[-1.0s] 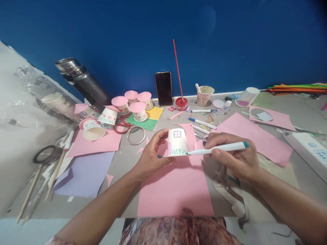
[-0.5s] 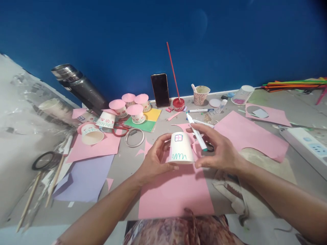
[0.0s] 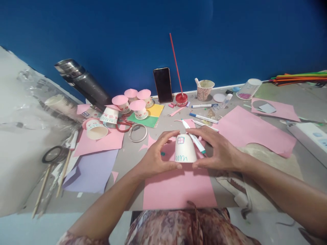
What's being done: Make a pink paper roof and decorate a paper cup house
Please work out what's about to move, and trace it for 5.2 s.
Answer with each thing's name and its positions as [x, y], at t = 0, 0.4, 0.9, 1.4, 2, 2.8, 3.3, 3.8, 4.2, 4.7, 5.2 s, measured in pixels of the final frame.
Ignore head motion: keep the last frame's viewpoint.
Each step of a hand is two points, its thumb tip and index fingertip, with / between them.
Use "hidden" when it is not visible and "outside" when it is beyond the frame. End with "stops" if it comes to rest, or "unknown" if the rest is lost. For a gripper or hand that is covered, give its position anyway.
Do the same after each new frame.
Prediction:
white paper cup with house drawings: [185, 148] [181, 143] [181, 144] [180, 143] [180, 141] [180, 140] [184, 142] [186, 149] [182, 144] stops
white marker with green end: [194, 138] [221, 140] [212, 151] [213, 148] [217, 146] [221, 142] [208, 128] [197, 137] [220, 145] [212, 149] [214, 144]
left hand: [183, 169]/[180, 132] [177, 160]/[175, 132] [178, 161]/[175, 133] [178, 160]/[174, 132] [179, 158]/[173, 131] [179, 157]/[171, 129] [181, 161]/[175, 131] [184, 166]/[180, 134] [180, 160]/[177, 133] stops
right hand: [190, 166]/[184, 131] [209, 143]/[204, 142] [201, 156]/[198, 158] [202, 152]/[199, 153] [205, 149]/[201, 150] [211, 145]/[205, 146] [195, 153]/[195, 123] [190, 164]/[186, 132] [210, 150]/[201, 149] [201, 152]/[202, 155] [204, 148]/[204, 151]

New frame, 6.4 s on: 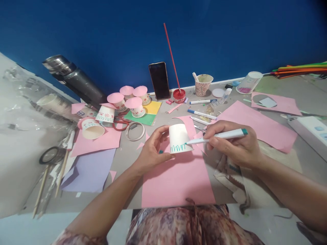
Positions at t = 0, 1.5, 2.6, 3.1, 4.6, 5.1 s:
white marker with green end: [218, 137] [215, 144] [214, 143] [217, 138] [223, 131] [225, 121]
right hand: [207, 139]/[205, 143] [205, 148]/[198, 147] [205, 144]/[199, 146] [207, 140]/[202, 143] [217, 128]/[209, 135] [216, 119]/[210, 122]

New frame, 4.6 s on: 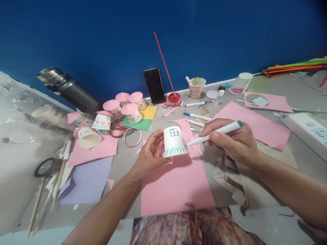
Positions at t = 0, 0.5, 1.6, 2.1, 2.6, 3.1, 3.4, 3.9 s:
white paper cup with house drawings: [174, 142] [174, 142] [168, 136] stops
white marker with green end: [215, 133] [217, 124] [212, 124] [192, 151] [194, 150] [188, 153] [161, 121] [162, 120]
green marker cap: hidden hidden [157, 158] [164, 161] [168, 160] [168, 157] [141, 129] [154, 124]
left hand: [174, 161]/[165, 131] [172, 158]/[166, 132] [152, 155]/[156, 151] [163, 163]/[164, 161] [170, 162]/[169, 161] [168, 158]/[170, 162] [143, 132]/[146, 131] [148, 125]/[152, 120]
right hand: [209, 131]/[202, 138] [209, 122]/[203, 125] [203, 126]/[202, 130] [188, 155]/[186, 155] [189, 155]/[186, 155] [183, 155]/[181, 156] [191, 148]/[183, 135] [202, 118]/[199, 124]

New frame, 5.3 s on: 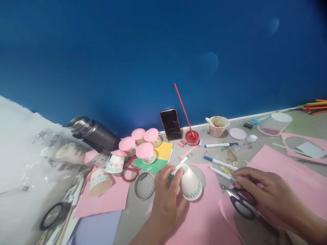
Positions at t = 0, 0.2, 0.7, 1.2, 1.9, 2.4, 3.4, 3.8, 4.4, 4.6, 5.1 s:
white paper cup with house drawings: [191, 184] [188, 183] [191, 187] [189, 184] [186, 182] [187, 182] [173, 169] [174, 179] [187, 173] [181, 173] [183, 183]
long red paintbrush: [183, 110] [183, 110] [183, 110] [209, 102] [231, 115] [222, 121] [230, 120] [229, 125] [212, 167] [204, 167] [203, 180]
left hand: [178, 190]/[182, 170] [175, 193]/[174, 170] [185, 196]/[177, 174] [182, 192]/[175, 172] [178, 188]/[172, 169] [180, 188]/[173, 169] [176, 189]/[160, 159] [173, 194]/[163, 163] [194, 218]/[163, 159] [185, 205]/[167, 161] [190, 207]/[171, 165]

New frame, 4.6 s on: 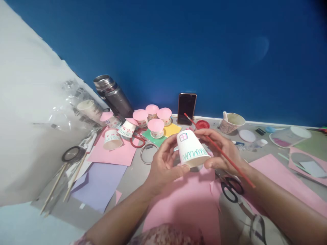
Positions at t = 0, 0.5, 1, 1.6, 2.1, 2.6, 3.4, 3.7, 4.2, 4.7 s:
white paper cup with house drawings: [192, 148] [190, 156] [180, 150] [180, 150] [182, 152] stops
long red paintbrush: [217, 148] [214, 156] [248, 125] [242, 134] [243, 140] stops
left hand: [193, 170]/[182, 135] [191, 175]/[184, 140] [182, 165]/[175, 138] [183, 165]/[174, 137] [185, 166]/[176, 139] stops
right hand: [207, 170]/[197, 133] [201, 172]/[193, 138] [244, 119]/[234, 125] [234, 131]/[230, 135] [227, 140]/[224, 143] [229, 140]/[225, 145] [229, 141]/[226, 147] [227, 143]/[224, 148] [229, 141]/[225, 147] [230, 142]/[225, 147]

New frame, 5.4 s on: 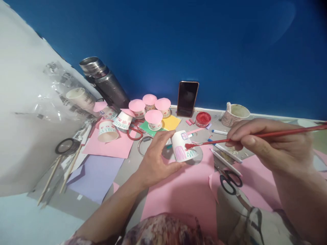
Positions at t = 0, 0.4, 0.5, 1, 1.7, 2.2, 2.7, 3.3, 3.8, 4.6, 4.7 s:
long red paintbrush: [257, 136] [260, 138] [262, 137] [262, 136] [262, 140] [263, 139] [262, 138] [263, 139] [264, 137] [264, 148] [265, 148]
left hand: [186, 162]/[178, 132] [188, 163]/[179, 133] [188, 163]/[180, 133] [185, 162]/[178, 133] [180, 161]/[177, 131] [181, 162]/[177, 131] stops
right hand: [237, 138]/[233, 142] [238, 138]/[235, 145] [241, 138]/[238, 143] [246, 135]/[242, 138] [247, 140]/[245, 143] [245, 140]/[242, 144] [243, 139]/[242, 144] [246, 140]/[243, 143] [257, 135]/[257, 134] [251, 150]/[253, 156] [250, 150]/[252, 156]

